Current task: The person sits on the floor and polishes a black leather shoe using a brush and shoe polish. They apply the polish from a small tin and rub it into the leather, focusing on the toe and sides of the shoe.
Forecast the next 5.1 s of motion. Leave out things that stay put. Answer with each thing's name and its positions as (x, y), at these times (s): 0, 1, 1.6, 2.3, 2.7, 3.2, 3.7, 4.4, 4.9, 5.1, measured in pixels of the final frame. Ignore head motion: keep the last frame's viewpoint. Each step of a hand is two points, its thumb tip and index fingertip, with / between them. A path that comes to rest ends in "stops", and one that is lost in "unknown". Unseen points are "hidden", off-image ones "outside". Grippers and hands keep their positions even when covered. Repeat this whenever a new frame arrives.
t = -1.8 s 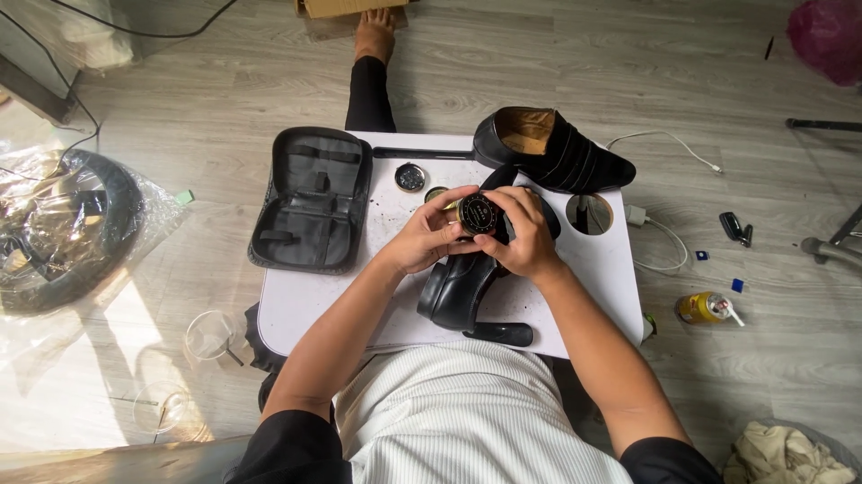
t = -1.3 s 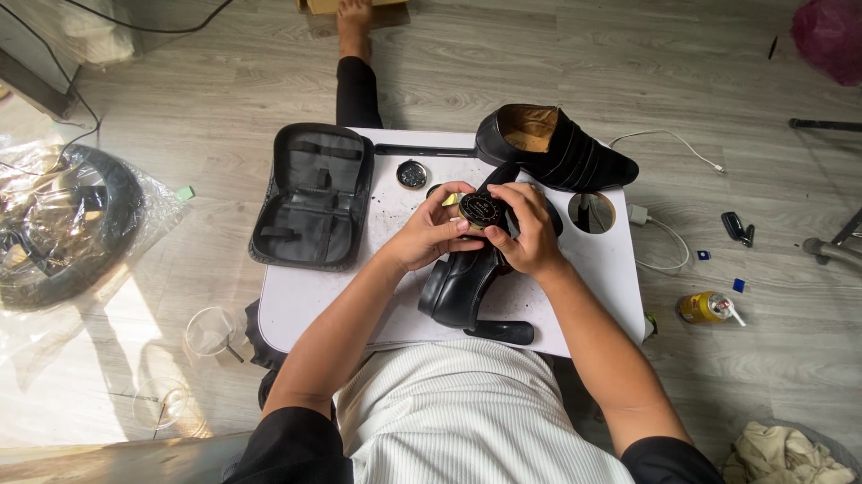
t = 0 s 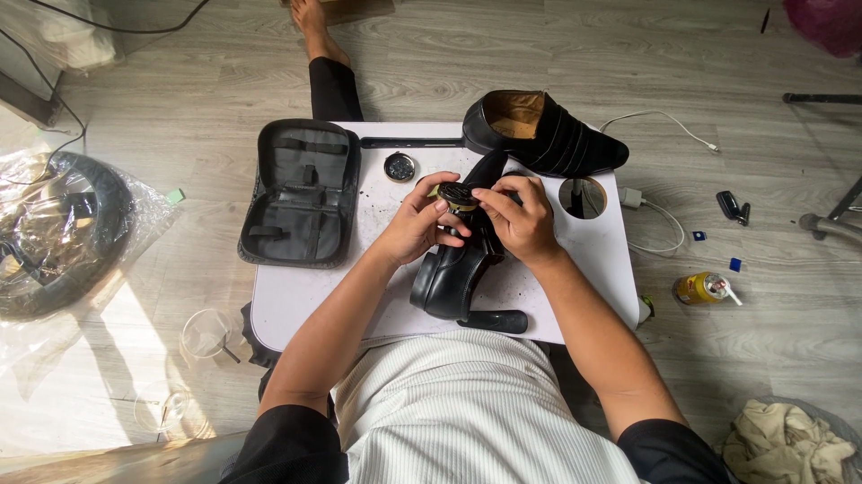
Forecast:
small round shoe polish tin with black lid: (458, 198) (455, 195) (455, 195) (439, 177) stops
left hand: (445, 200)/(453, 174) (438, 200)/(452, 162) (435, 197)/(450, 162) (414, 175)/(434, 147) (418, 177)/(437, 149) (419, 176)/(440, 149) (420, 176)/(439, 148) (421, 175)/(439, 146) (418, 175)/(445, 153) (419, 174)/(447, 153)
right hand: (481, 199)/(474, 189) (485, 191)/(479, 186) (485, 191)/(481, 187) (481, 200)/(477, 194) (510, 171)/(506, 171) (516, 165)/(511, 171) (516, 160)/(515, 161) (534, 149)/(530, 151) stops

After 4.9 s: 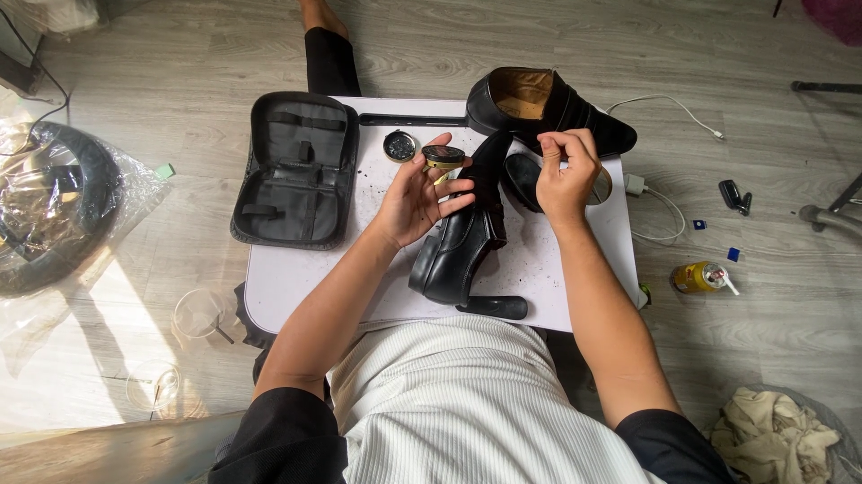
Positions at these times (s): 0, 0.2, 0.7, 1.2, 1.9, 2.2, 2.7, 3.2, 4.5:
black oval shoe brush: (525, 180) (525, 180) (525, 180) (525, 180) (525, 180) (525, 180) (525, 180) (525, 180) (540, 152)
right hand: (547, 131)/(540, 136) (544, 130)/(541, 133) (545, 129)/(543, 129) (545, 129)/(543, 130) (546, 128)/(547, 132) (544, 128)/(545, 132) (488, 166)/(492, 164) (479, 180)/(482, 172) (523, 165)/(542, 130)

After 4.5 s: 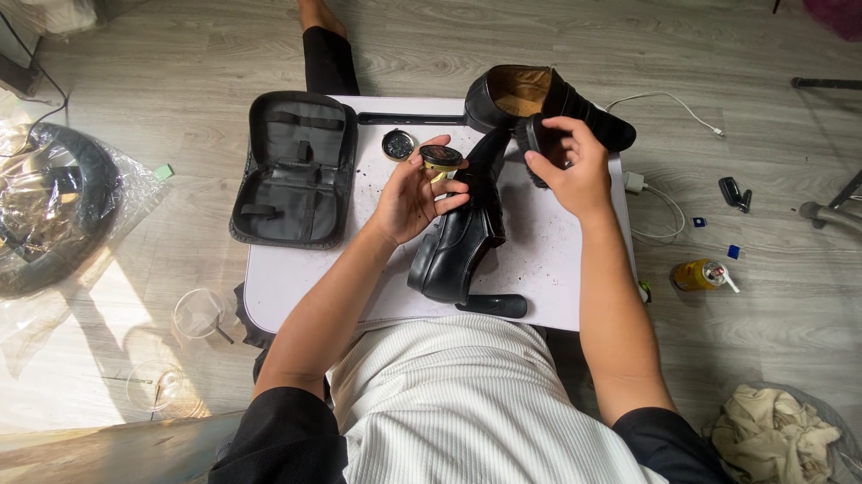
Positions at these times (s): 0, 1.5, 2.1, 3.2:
small round shoe polish tin with black lid: (442, 159) (428, 167) stops
black oval shoe brush: (537, 149) (499, 188) (502, 157) (495, 164)
left hand: (416, 156)/(446, 136) (401, 152)/(447, 148) stops
right hand: (521, 163)/(540, 127) (486, 208)/(481, 175) (484, 175)/(486, 141) (476, 186)/(478, 152)

